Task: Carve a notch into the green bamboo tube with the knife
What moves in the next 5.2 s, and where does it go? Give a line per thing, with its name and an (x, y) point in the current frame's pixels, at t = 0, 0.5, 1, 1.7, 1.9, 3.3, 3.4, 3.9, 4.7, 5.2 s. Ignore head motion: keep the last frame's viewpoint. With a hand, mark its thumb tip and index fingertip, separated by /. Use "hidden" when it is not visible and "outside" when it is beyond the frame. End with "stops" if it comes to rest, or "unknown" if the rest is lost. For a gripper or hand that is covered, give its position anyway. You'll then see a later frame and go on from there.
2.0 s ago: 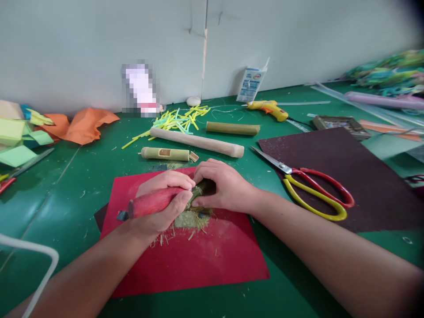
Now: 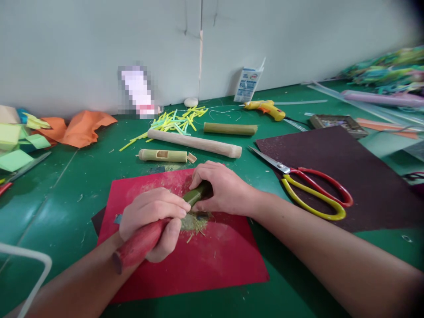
red-handled carving knife: (147, 238) (148, 230) (152, 220) (155, 210) (158, 214) (152, 221) (153, 221) (157, 217) (148, 226) (152, 205)
left hand: (178, 216)/(187, 217) (182, 212)/(190, 214) (187, 204)/(194, 203) (188, 195)/(195, 198) (190, 197)/(196, 201) (184, 202)/(194, 204) (186, 201)/(193, 204) (188, 200)/(196, 201) (180, 206)/(184, 213) (184, 188)/(192, 192)

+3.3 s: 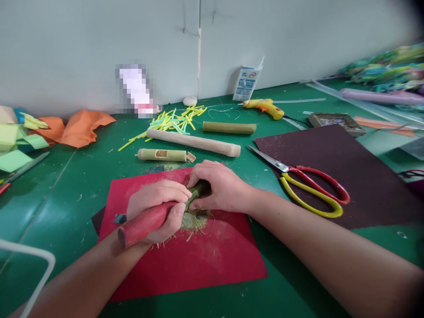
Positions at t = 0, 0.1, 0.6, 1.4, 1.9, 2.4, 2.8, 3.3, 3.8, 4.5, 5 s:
red-handled carving knife: (151, 220) (152, 220) (157, 216) (147, 225) (151, 204) (152, 215) (155, 214) (152, 216) (152, 213) (151, 210) (147, 211)
left hand: (183, 201)/(193, 203) (185, 200)/(192, 203) (187, 199)/(195, 200) (179, 205)/(183, 212) (183, 188)/(191, 191) (186, 206)/(191, 197) (187, 205)/(190, 193) (181, 200)/(187, 198) unknown

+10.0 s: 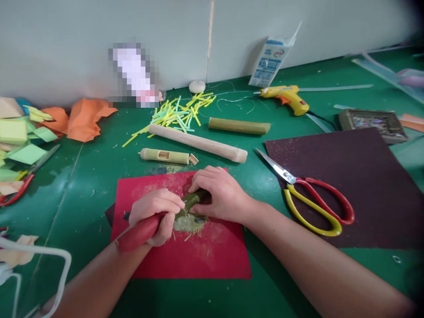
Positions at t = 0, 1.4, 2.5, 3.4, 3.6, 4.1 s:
red-handled carving knife: (146, 229) (156, 184) (159, 182) (154, 225) (159, 222) (160, 221)
left hand: (174, 211)/(179, 212) (174, 179)/(175, 191) (174, 179)/(177, 192) (183, 214)/(185, 209) (186, 214)/(187, 208) (192, 214)/(193, 208)

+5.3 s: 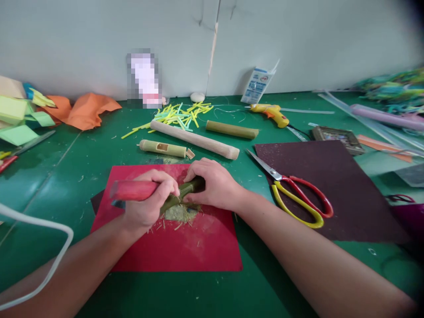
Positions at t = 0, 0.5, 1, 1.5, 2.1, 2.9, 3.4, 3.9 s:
red-handled carving knife: (142, 191) (149, 194) (152, 192) (152, 193) (134, 194) (139, 190) (151, 167) (156, 168)
left hand: (172, 181)/(174, 192) (176, 186)/(182, 189) (175, 184)/(183, 188) (181, 186)/(185, 190) (164, 182)/(169, 190) (167, 177)/(171, 190) (171, 165)/(173, 181) (171, 161)/(172, 172)

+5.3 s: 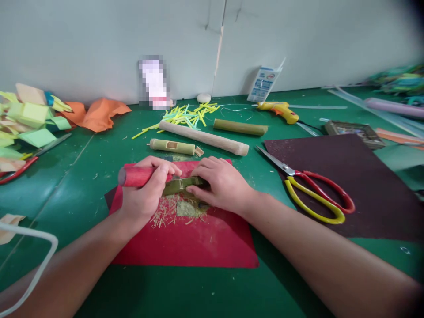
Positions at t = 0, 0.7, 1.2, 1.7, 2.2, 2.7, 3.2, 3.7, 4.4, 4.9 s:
red-handled carving knife: (146, 177) (158, 186) (156, 184) (159, 170) (147, 166) (145, 168) (144, 184) (148, 168) (151, 174) (152, 175)
left hand: (168, 165)/(174, 174) (178, 189)/(181, 179) (176, 182)/(180, 179) (177, 164)/(181, 178) (147, 153)/(164, 169) (151, 156)/(138, 144) (159, 169)/(148, 175) (145, 154)/(143, 153) (163, 177)/(155, 176) (164, 177)/(157, 176)

